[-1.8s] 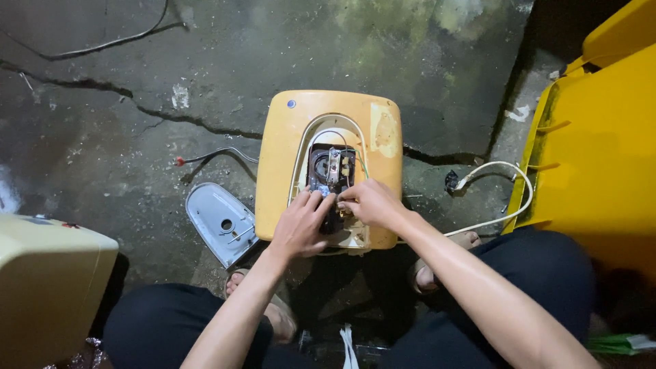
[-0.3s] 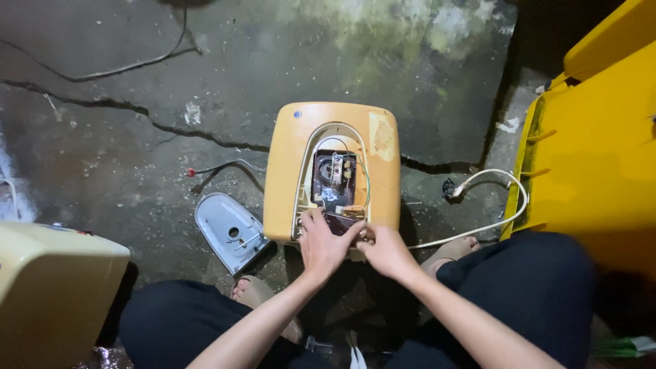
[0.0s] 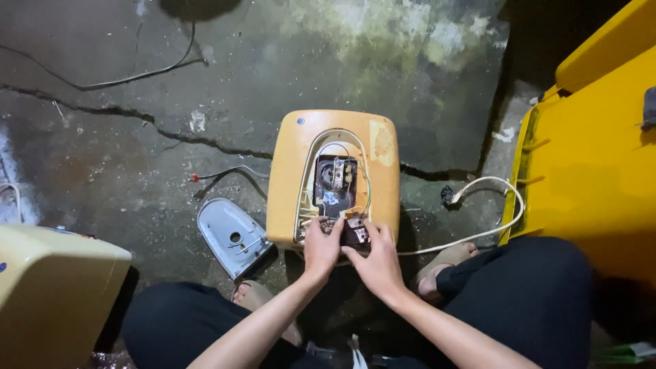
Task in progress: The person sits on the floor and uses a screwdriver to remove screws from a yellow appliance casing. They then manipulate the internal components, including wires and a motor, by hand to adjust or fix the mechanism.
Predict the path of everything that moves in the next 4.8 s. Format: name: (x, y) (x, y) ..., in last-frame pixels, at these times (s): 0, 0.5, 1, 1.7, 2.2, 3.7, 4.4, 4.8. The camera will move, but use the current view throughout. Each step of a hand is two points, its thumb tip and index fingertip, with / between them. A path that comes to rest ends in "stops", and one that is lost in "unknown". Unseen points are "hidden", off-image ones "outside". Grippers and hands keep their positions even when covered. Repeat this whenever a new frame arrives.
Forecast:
dark brown thermostat block: (355, 234) (376, 215) (376, 210) (373, 209) (373, 209) (366, 213) stops
left hand: (342, 217)/(327, 219) (366, 225)/(356, 216) (358, 203)/(355, 211) (366, 194)/(356, 216) (364, 199)/(355, 219) (363, 204)/(355, 221) (361, 201)/(349, 219) (363, 197)/(356, 216)
right hand: (344, 250)/(364, 224) (366, 237)/(383, 199) (376, 229)/(380, 191) (363, 229)/(379, 194) (366, 232)/(378, 196) (356, 229)/(375, 201) (354, 230)/(374, 200) (350, 225)/(373, 198)

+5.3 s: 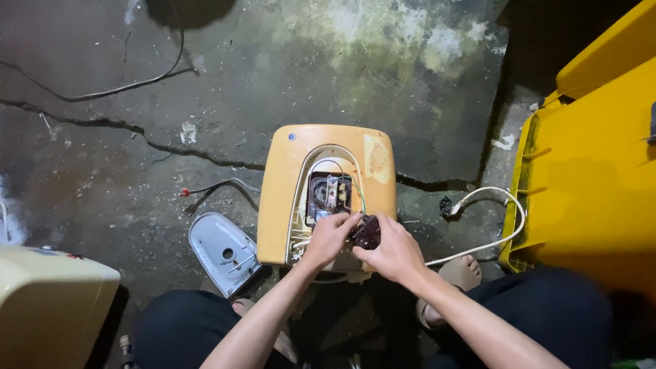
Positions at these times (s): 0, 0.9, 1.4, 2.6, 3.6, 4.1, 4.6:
right hand: (354, 254)/(374, 223) (363, 253)/(371, 215) (357, 254)/(371, 233) (363, 251)/(373, 211) (367, 253)/(376, 212) (367, 251)/(378, 208) (361, 253)/(377, 228)

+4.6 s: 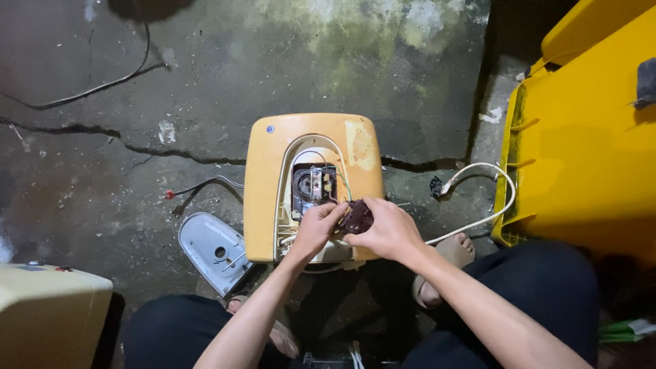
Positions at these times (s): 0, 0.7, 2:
right hand: (346, 241)/(363, 214) (352, 241)/(367, 204) (359, 244)/(372, 211)

